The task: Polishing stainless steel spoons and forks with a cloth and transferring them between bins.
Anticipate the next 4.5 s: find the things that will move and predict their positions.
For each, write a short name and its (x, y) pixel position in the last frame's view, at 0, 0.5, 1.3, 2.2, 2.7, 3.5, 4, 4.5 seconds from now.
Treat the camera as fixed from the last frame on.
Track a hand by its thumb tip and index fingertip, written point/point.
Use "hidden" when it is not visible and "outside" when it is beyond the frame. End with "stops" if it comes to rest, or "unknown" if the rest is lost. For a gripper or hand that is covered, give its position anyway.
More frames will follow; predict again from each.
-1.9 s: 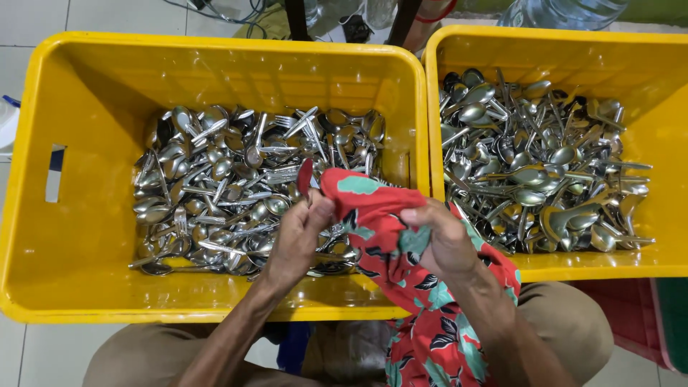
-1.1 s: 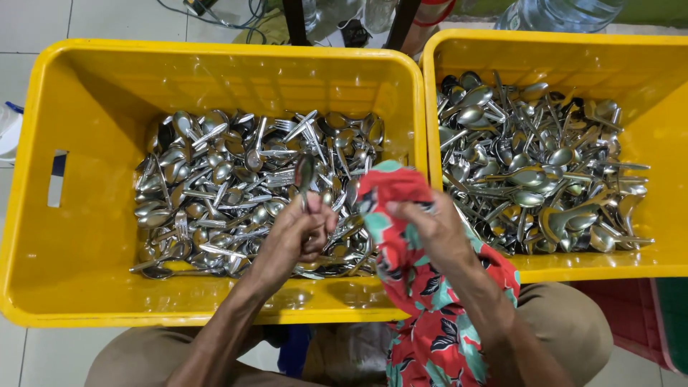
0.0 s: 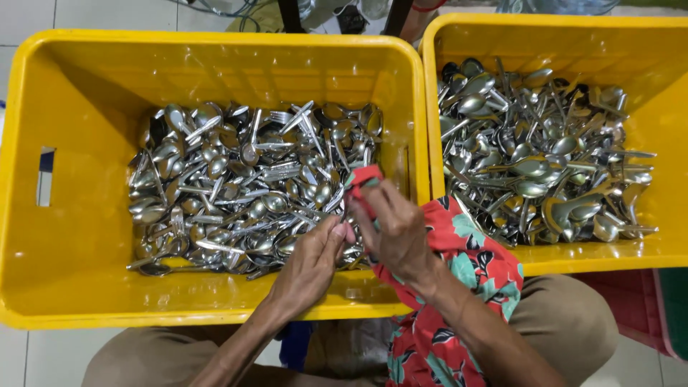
red floral cloth: (449, 285) (451, 280) (444, 289) (450, 274) (449, 275) (457, 283) (465, 282) (472, 279)
steel spoon: (346, 213) (341, 214) (358, 208) (327, 216) (323, 212) (348, 220) (302, 183) hidden
left hand: (335, 228)/(355, 244) (328, 222)/(345, 231) (357, 226)/(359, 209) (312, 190)/(324, 181) (311, 190)/(319, 187) (333, 227)/(352, 245) (300, 186)/(317, 190) (379, 220)/(357, 161)
right hand: (351, 203)/(357, 198) (355, 203)/(358, 180) (369, 189)/(369, 175) (339, 245)/(335, 239) (337, 250)/(340, 255) (367, 200)/(366, 195) (351, 241)/(357, 235) (368, 226)/(352, 204)

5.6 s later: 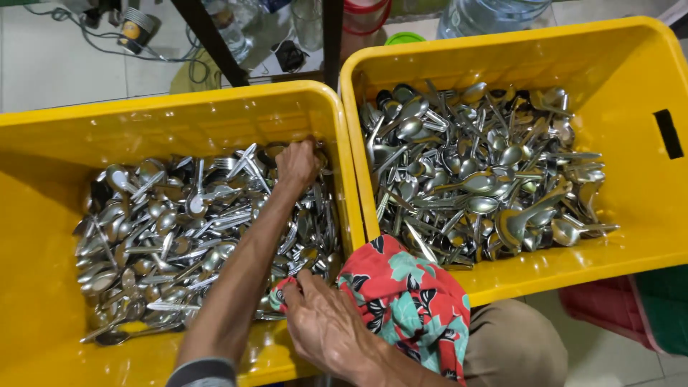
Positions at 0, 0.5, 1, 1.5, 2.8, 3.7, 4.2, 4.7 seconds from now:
red floral cloth: (406, 301) (402, 310) (400, 310) (394, 324) (383, 318) (379, 328) (366, 344) (387, 340)
large steel spoon: hidden (197, 216) (288, 223) (268, 235) (246, 265) (234, 253) (266, 255) (285, 268)
left hand: (303, 153)/(307, 145) (180, 233)/(182, 225) (256, 258)/(266, 247) (225, 263)/(244, 255) (212, 235)/(226, 235) (245, 250)/(273, 253) (257, 266)/(288, 272) (277, 274)/(295, 297)
right hand: (300, 311)/(298, 301) (282, 287)/(280, 272) (272, 252)/(272, 239) (304, 210)/(312, 209) (279, 296)/(293, 317) (259, 293)/(274, 310) (313, 241)/(312, 229) (301, 232)/(302, 241)

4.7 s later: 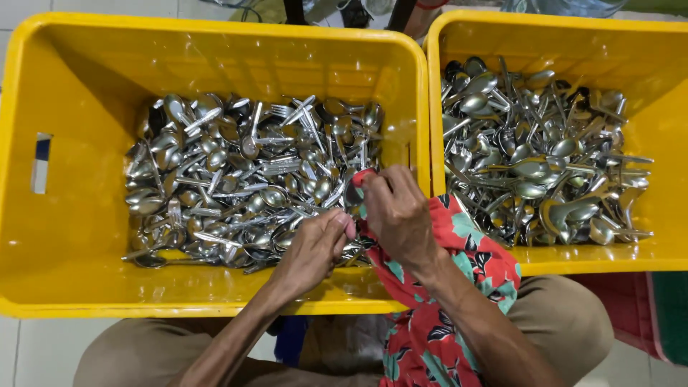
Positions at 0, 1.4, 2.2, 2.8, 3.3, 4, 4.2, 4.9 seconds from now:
red floral cloth: (441, 290) (428, 275) (427, 284) (455, 276) (452, 276) (452, 270) (452, 270) (433, 286)
large steel spoon: (346, 213) (307, 192) (322, 205) (341, 202) (345, 200) (337, 195) (337, 200) (202, 155)
left hand: (339, 217)/(351, 242) (335, 212)/(317, 233) (344, 220)/(336, 231) (333, 214)/(348, 217) (334, 217)/(350, 224) (329, 216)/(341, 222) (327, 215)/(338, 222) (201, 174)/(228, 169)
right hand: (368, 180)/(367, 190) (376, 196)/(368, 173) (393, 187)/(395, 185) (357, 189)/(350, 186) (348, 195)/(344, 191) (338, 206)/(336, 202) (340, 201)/(336, 199) (363, 164)/(363, 153)

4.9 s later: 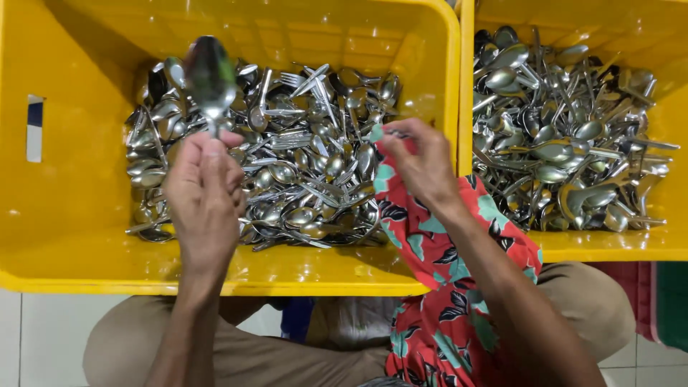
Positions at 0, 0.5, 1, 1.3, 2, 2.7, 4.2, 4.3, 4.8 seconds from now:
red floral cloth: (449, 274) (461, 246) (453, 236) (452, 240) (462, 249) (467, 249) (463, 248) (466, 253) (469, 253)
large steel spoon: (214, 124) (221, 117) (229, 117) (238, 120) (355, 182) (354, 185) (355, 179) (349, 175) (360, 196)
left hand: (213, 145)/(242, 140) (216, 143)/(246, 133) (224, 144)/(256, 135) (232, 145)/(263, 139) (348, 194)/(365, 205) (343, 200)/(354, 211) (345, 204)/(352, 213) (345, 198)/(354, 210) (351, 204)/(360, 220)
right hand: (383, 143)/(383, 130) (333, 159)/(325, 144) (291, 174)/(287, 171) (298, 137)/(292, 137) (367, 162)/(368, 151) (355, 174)/(353, 171) (349, 187)/(349, 176) (362, 159)/(359, 154) (383, 159)/(391, 153)

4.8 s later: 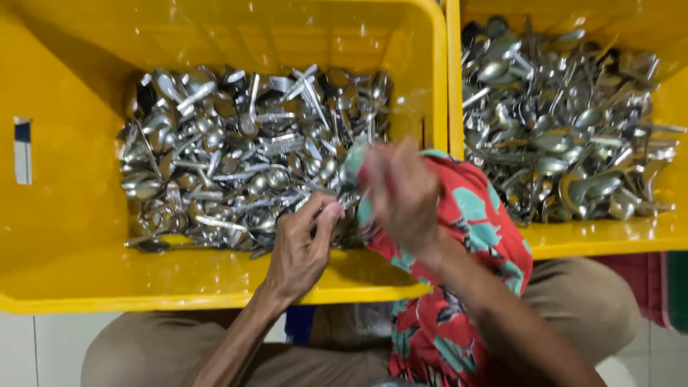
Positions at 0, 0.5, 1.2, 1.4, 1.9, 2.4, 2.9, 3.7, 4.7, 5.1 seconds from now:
red floral cloth: (457, 247) (443, 254) (438, 246) (443, 245) (549, 260) (459, 271) (462, 268) (454, 281) (459, 282) (458, 291)
large steel spoon: (344, 196) (336, 217) (274, 61) (613, 32) hidden hidden hidden hidden hidden hidden
steel spoon: hidden hidden hidden hidden hidden hidden hidden (340, 159) (314, 177) (310, 177)
left hand: (335, 204)/(346, 220) (335, 192)/(331, 178) (291, 80)/(292, 63) (486, 93)/(486, 7) (522, 324)/(533, 291) (298, 161)/(298, 161) (316, 164)/(309, 162) (298, 166)/(302, 170) (263, 154)/(272, 155) (315, 178)/(334, 172)
right hand: (365, 156)/(372, 150) (348, 173)/(349, 170) (333, 264)/(314, 235) (339, 254)/(324, 239) (645, 141)/(612, 92) (458, 123)/(447, 87) (439, 131)/(434, 111) (384, 147)/(382, 138) (373, 198)/(365, 190) (381, 177)/(369, 166)

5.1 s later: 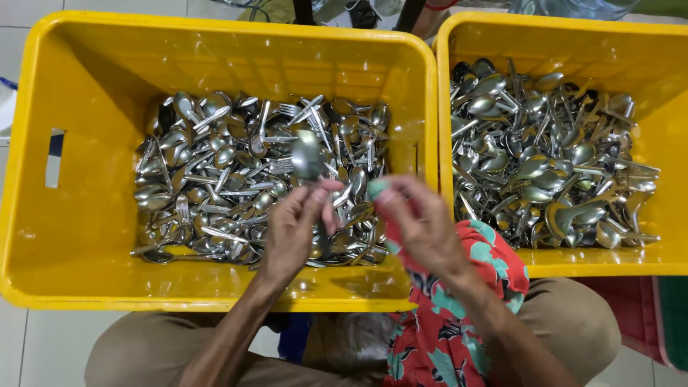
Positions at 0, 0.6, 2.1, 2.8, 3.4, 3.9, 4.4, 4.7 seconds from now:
red floral cloth: (451, 301) (448, 305) (446, 290) (451, 299) (458, 297) (449, 287) (452, 291) (451, 282)
steel spoon: (316, 193) (348, 212) (339, 211) (345, 214) (348, 210) (348, 206) (338, 211) hidden
left hand: (321, 194)/(338, 189) (346, 221)/(367, 231) (326, 216)/(342, 238) (342, 220)/(355, 238) (346, 221)/(348, 215) (346, 216)/(360, 225) (331, 200)/(330, 194) (313, 189)/(340, 191)
right hand: (381, 194)/(370, 184) (366, 190)/(364, 179) (405, 171)/(400, 159) (359, 187)/(361, 188) (366, 186)/(363, 189) (384, 174)/(370, 169) (350, 218)/(344, 221) (325, 218)/(318, 193)

